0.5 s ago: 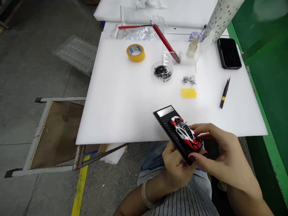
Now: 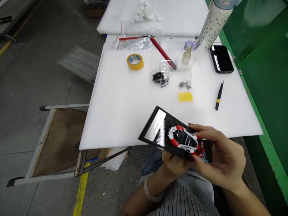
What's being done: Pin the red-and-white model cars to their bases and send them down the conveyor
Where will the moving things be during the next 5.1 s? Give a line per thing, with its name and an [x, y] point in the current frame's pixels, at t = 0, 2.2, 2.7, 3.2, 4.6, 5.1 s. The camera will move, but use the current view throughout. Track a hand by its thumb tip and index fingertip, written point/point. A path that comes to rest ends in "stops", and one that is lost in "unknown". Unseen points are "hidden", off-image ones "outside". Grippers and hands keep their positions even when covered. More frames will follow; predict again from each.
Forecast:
red-and-white model car on black base: [176, 137] outside outside outside hidden hidden
red-and-white model car on black base: hidden outside outside outside [171, 121] [171, 121]
thin glue applicator needle with black knob: [193, 43] [193, 43] [193, 43] hidden [193, 104] [188, 112]
right hand: [192, 155]/[197, 137] outside outside outside [203, 76]/[203, 87] [193, 99]/[197, 110]

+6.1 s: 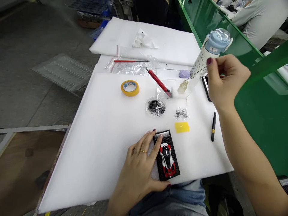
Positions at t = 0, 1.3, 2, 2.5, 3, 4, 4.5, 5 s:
thin glue applicator needle with black knob: [198, 71] [185, 78] stops
tiny black pin: hidden hidden hidden hidden hidden [188, 123] [181, 124] [189, 134]
right hand: [208, 59]/[209, 73] [186, 109]/[183, 109] [185, 102]/[182, 104] [187, 111]/[182, 113] [191, 115]/[186, 117] [193, 122]/[189, 123] [186, 124]/[181, 124] [191, 137]/[189, 137]

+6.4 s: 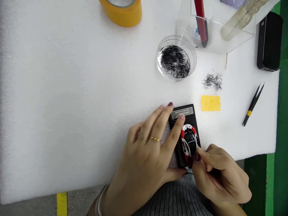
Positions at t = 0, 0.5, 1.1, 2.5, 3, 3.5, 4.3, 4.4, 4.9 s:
red-and-white model car on black base: [187, 138] [187, 138] [187, 138] [203, 147] [204, 147] [207, 147] [209, 145] [207, 145] [187, 138]
left hand: [192, 157]/[182, 117] [191, 158]/[182, 117] [192, 159]/[182, 117] outside/[201, 143] outside/[204, 141] outside/[194, 139] unknown
right hand: [197, 152]/[196, 154] [197, 150]/[195, 152] [198, 150]/[193, 154] [220, 142]/[212, 147] [228, 140]/[218, 145] [213, 180]/[227, 160] [218, 175]/[233, 157] [214, 182]/[233, 149] [200, 164]/[207, 135]

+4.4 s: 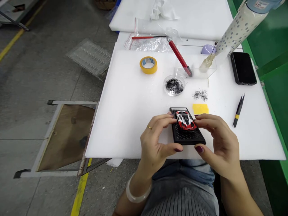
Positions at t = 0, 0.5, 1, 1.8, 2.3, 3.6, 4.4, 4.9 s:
red-and-white model car on black base: [186, 124] [182, 131] stops
left hand: [186, 155]/[178, 123] [173, 144]/[170, 141] [172, 134]/[174, 136] [176, 135]/[176, 141] [177, 135]/[176, 140] [175, 133]/[176, 139] [176, 133]/[177, 139] [165, 139]/[169, 143]
right hand: [192, 147]/[196, 123] [193, 151]/[193, 127] [195, 139]/[194, 135] [185, 134]/[190, 138] [186, 136]/[192, 140] [187, 139]/[193, 140] [187, 139]/[193, 141] unknown

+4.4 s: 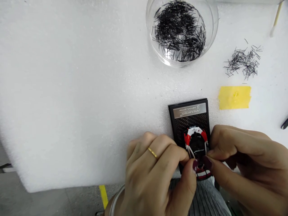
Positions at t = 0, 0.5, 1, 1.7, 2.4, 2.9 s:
red-and-white model car on black base: [194, 141] [193, 141] [193, 141] [214, 143] outside outside
left hand: [186, 154]/[188, 166] [164, 167]/[173, 184] [152, 159]/[162, 172] [162, 173]/[162, 176] [167, 161]/[163, 159] [168, 161]/[164, 157]

